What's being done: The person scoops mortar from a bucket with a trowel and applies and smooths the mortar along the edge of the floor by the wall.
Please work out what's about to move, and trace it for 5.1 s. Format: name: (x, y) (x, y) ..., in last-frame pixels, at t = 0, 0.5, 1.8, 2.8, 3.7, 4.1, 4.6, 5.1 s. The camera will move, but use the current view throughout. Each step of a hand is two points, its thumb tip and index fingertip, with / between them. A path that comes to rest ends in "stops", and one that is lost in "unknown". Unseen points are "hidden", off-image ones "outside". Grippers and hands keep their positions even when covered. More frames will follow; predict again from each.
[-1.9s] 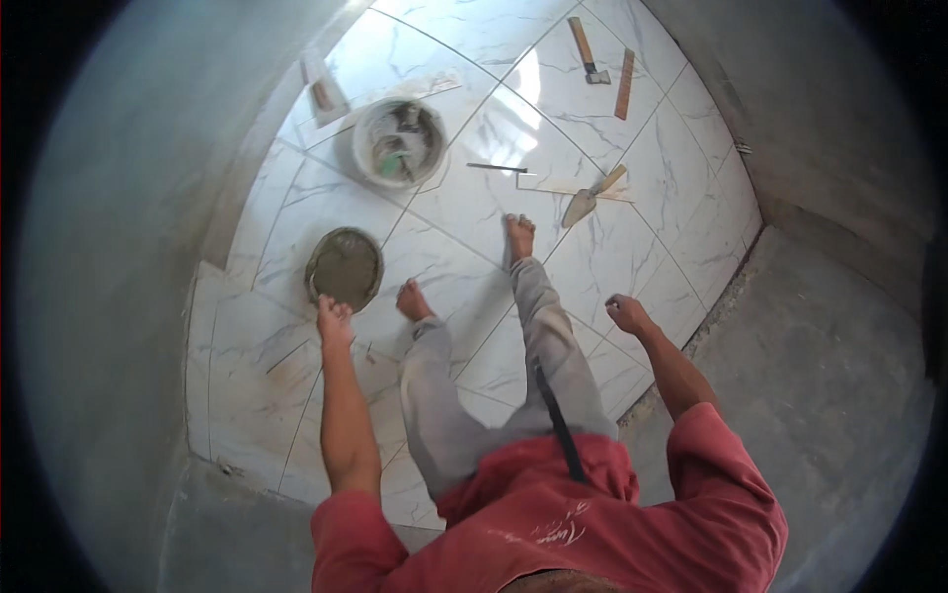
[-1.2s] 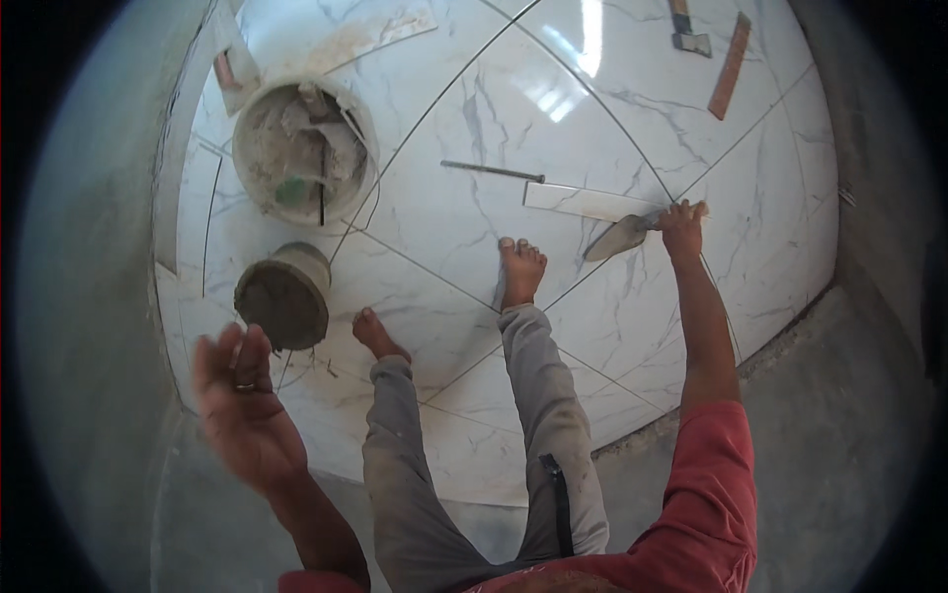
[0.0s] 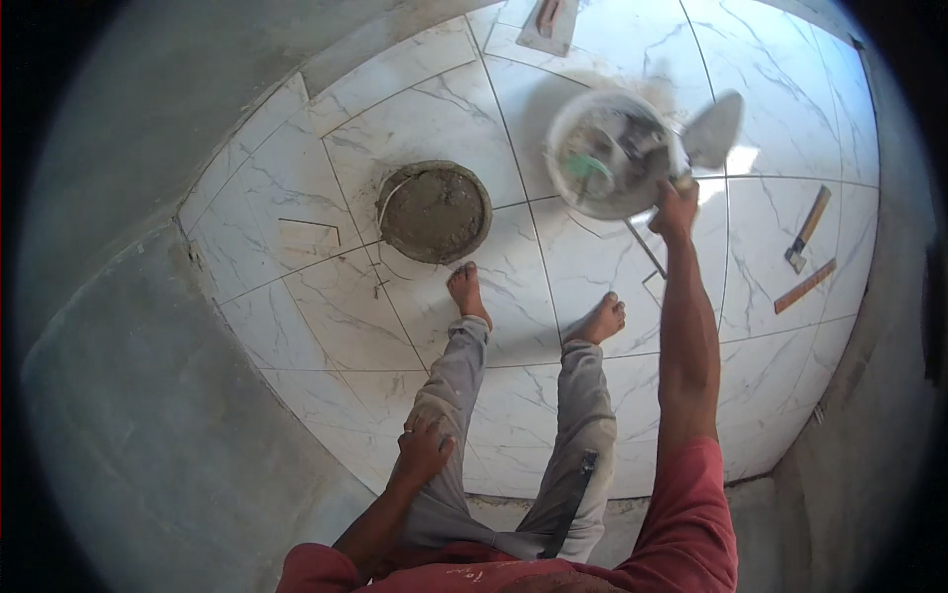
pointed trowel with wooden handle: (702, 145) (722, 289) outside (442, 69) (384, 101) (377, 110) (344, 115) (352, 129)
white plastic bucket: (612, 154) (694, 219) hidden hidden hidden hidden hidden hidden
dark bucket of mortar: (434, 212) (434, 212) (424, 209) (315, 169) (346, 148) stops
flat metal finishing trowel: (550, 22) (550, 22) (574, 29) (599, 63) stops
left hand: (453, 438)/(441, 415) (450, 454)/(444, 430) (397, 242)/(388, 209) (303, 160)/(304, 149) (314, 173)/(317, 157) (320, 167)/(321, 155) (316, 196)/(313, 179) (316, 191)/(308, 176)
right hand: (659, 175)/(676, 173) (702, 360)/(715, 337) (592, 19)/(586, 1) (485, 76)/(464, 57) (392, 100)/(387, 95) (351, 120)/(378, 102) (340, 101)/(327, 110) (350, 109)/(343, 114)

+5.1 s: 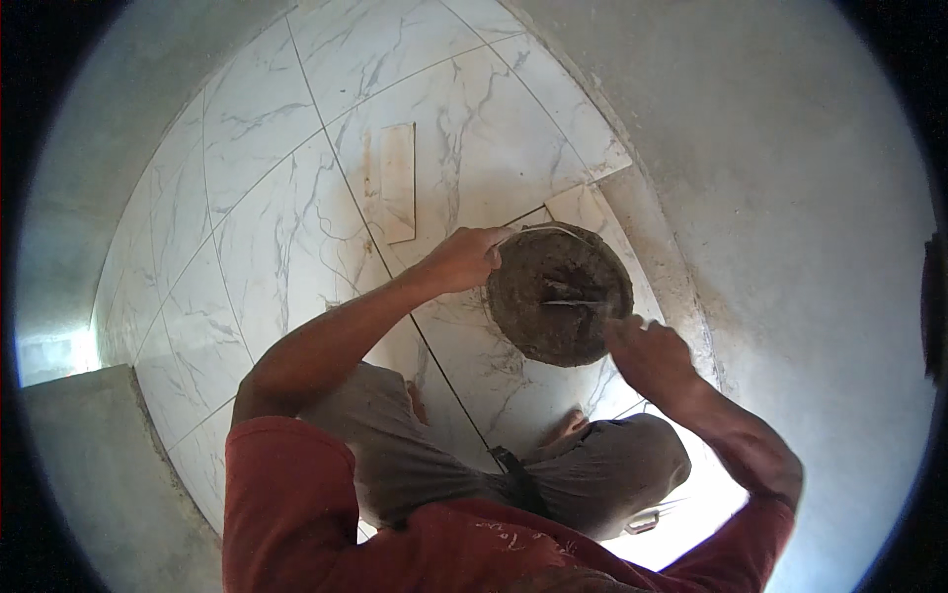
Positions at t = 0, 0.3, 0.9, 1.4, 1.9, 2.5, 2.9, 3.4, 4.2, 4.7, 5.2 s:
pointed trowel with wooden handle: (584, 305) (613, 294) (606, 327) (578, 324) (606, 345) (651, 216) (653, 296) (609, 297) (595, 333) (683, 309) (674, 256)
left hand: (494, 254)/(510, 226) (486, 251)/(507, 228) (480, 259)/(503, 233) (486, 252)/(507, 228) (477, 250)/(499, 230) (475, 251)/(495, 230) (469, 248)/(491, 228) (478, 252)/(501, 234) (477, 244)/(498, 226) (475, 243)/(496, 226) (465, 244)/(488, 227)
right hand: (629, 346)/(618, 323) (685, 333)/(658, 306) (628, 348)/(631, 351) (600, 336)/(598, 342) (649, 369)/(638, 363) (668, 274)/(674, 249) (709, 362)/(708, 329) (633, 334)/(632, 318) (625, 351)/(619, 350) (723, 372)/(717, 349) (677, 315)/(691, 293)

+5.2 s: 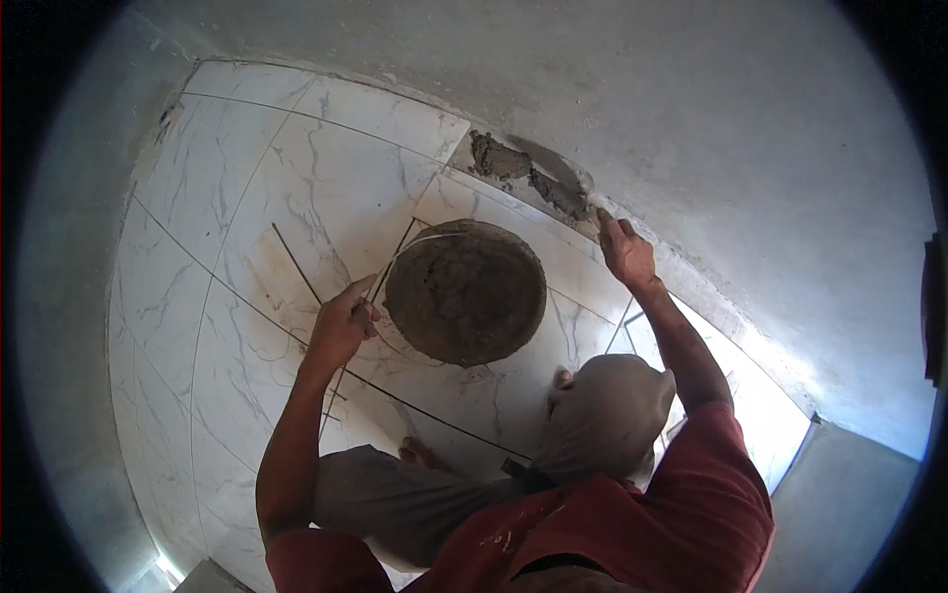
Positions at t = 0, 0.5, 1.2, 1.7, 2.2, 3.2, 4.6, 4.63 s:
pointed trowel with wooden handle: (566, 181) (532, 177) (525, 290) (504, 318) (522, 308) (634, 217) (512, 303) (515, 302)
right hand: (604, 232)/(604, 204) (594, 236)/(589, 201) (557, 315)/(564, 310) (526, 329)/(530, 325) (563, 331)/(561, 321) (660, 280)/(667, 250) (537, 312)/(540, 317) (544, 313)/(544, 313)

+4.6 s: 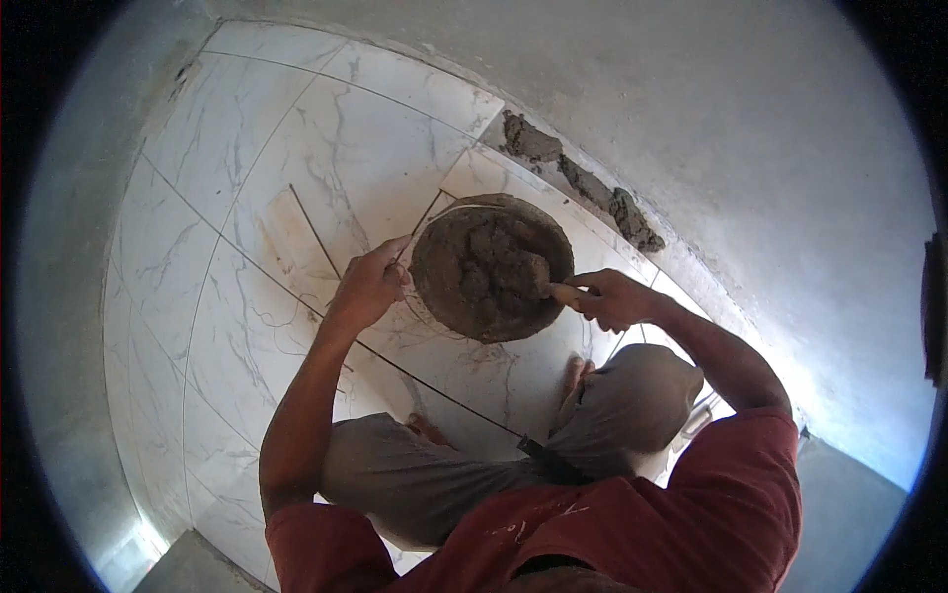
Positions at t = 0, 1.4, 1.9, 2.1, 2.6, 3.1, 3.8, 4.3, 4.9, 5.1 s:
pointed trowel with wooden handle: (542, 280) (678, 246) (673, 267) (671, 265) (640, 258) (595, 214) (639, 244) (609, 254) (545, 197) (549, 191)
long white marble tile strip: (557, 209) (557, 209) (557, 209) (557, 209) (557, 209) (557, 209) (557, 209) (557, 209) (560, 229) (564, 226)
right hand: (572, 294)/(568, 294) (698, 295)/(698, 273) (690, 312)/(694, 291) (688, 312)/(692, 291) (645, 288)/(635, 289) (606, 253)/(604, 246) (653, 280)/(653, 261) (613, 313)/(628, 296) (561, 262)/(581, 246) (565, 256)/(585, 238)

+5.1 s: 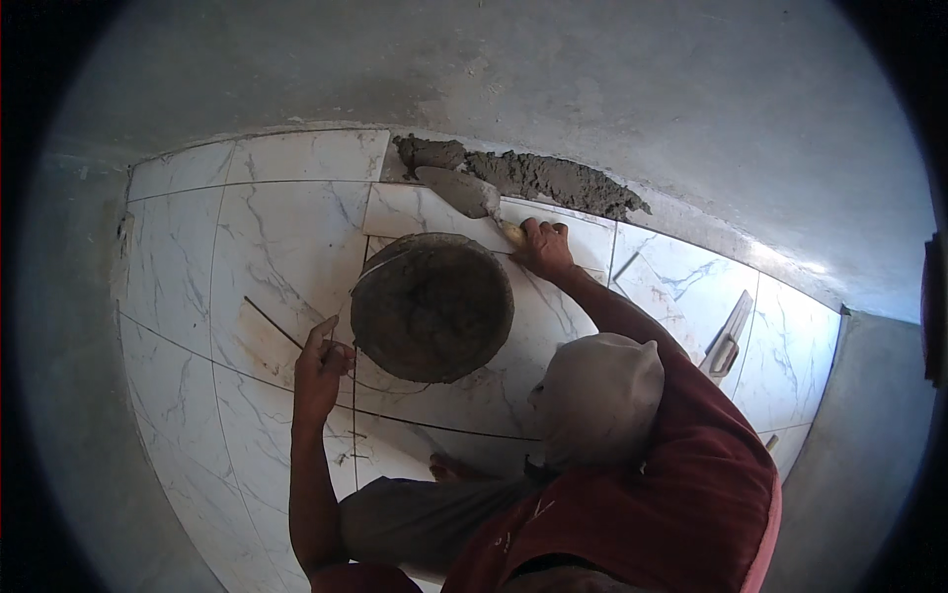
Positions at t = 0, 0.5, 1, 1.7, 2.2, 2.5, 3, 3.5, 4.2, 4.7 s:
pointed trowel with wooden handle: (471, 197) (623, 233) (624, 226) (560, 206) (588, 206) (519, 198) (511, 182) (483, 165) (470, 323) (460, 324)
right hand: (516, 252)/(527, 226) (629, 271)/(629, 273) (625, 255)/(618, 266) (553, 225)/(546, 235) (579, 225)/(571, 234) (533, 227)/(531, 240) (514, 215)/(516, 220) (552, 209)/(548, 181) (504, 314)/(518, 303) (496, 325)/(492, 312)

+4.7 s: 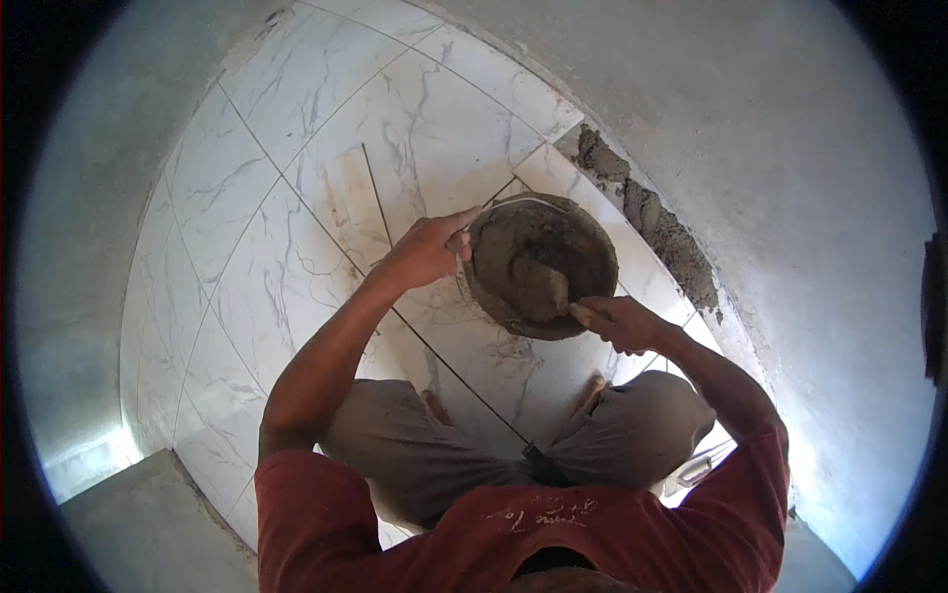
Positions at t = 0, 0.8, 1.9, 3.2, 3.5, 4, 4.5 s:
pointed trowel with wooden handle: (554, 295) (642, 216) (612, 170) (623, 153) (617, 170) (621, 172) (609, 157)
left hand: (459, 235)/(481, 204) (449, 233)/(470, 206) (473, 263)/(487, 217) (476, 261)/(484, 211) (467, 258)/(475, 210) (477, 258)/(488, 207) (475, 265)/(484, 213)
right hand: (586, 315)/(581, 305) (693, 281)/(684, 256) (641, 207)/(641, 181) (635, 195)/(641, 169) (632, 205)/(632, 177) (634, 204)/(635, 173) (631, 189)/(631, 170)

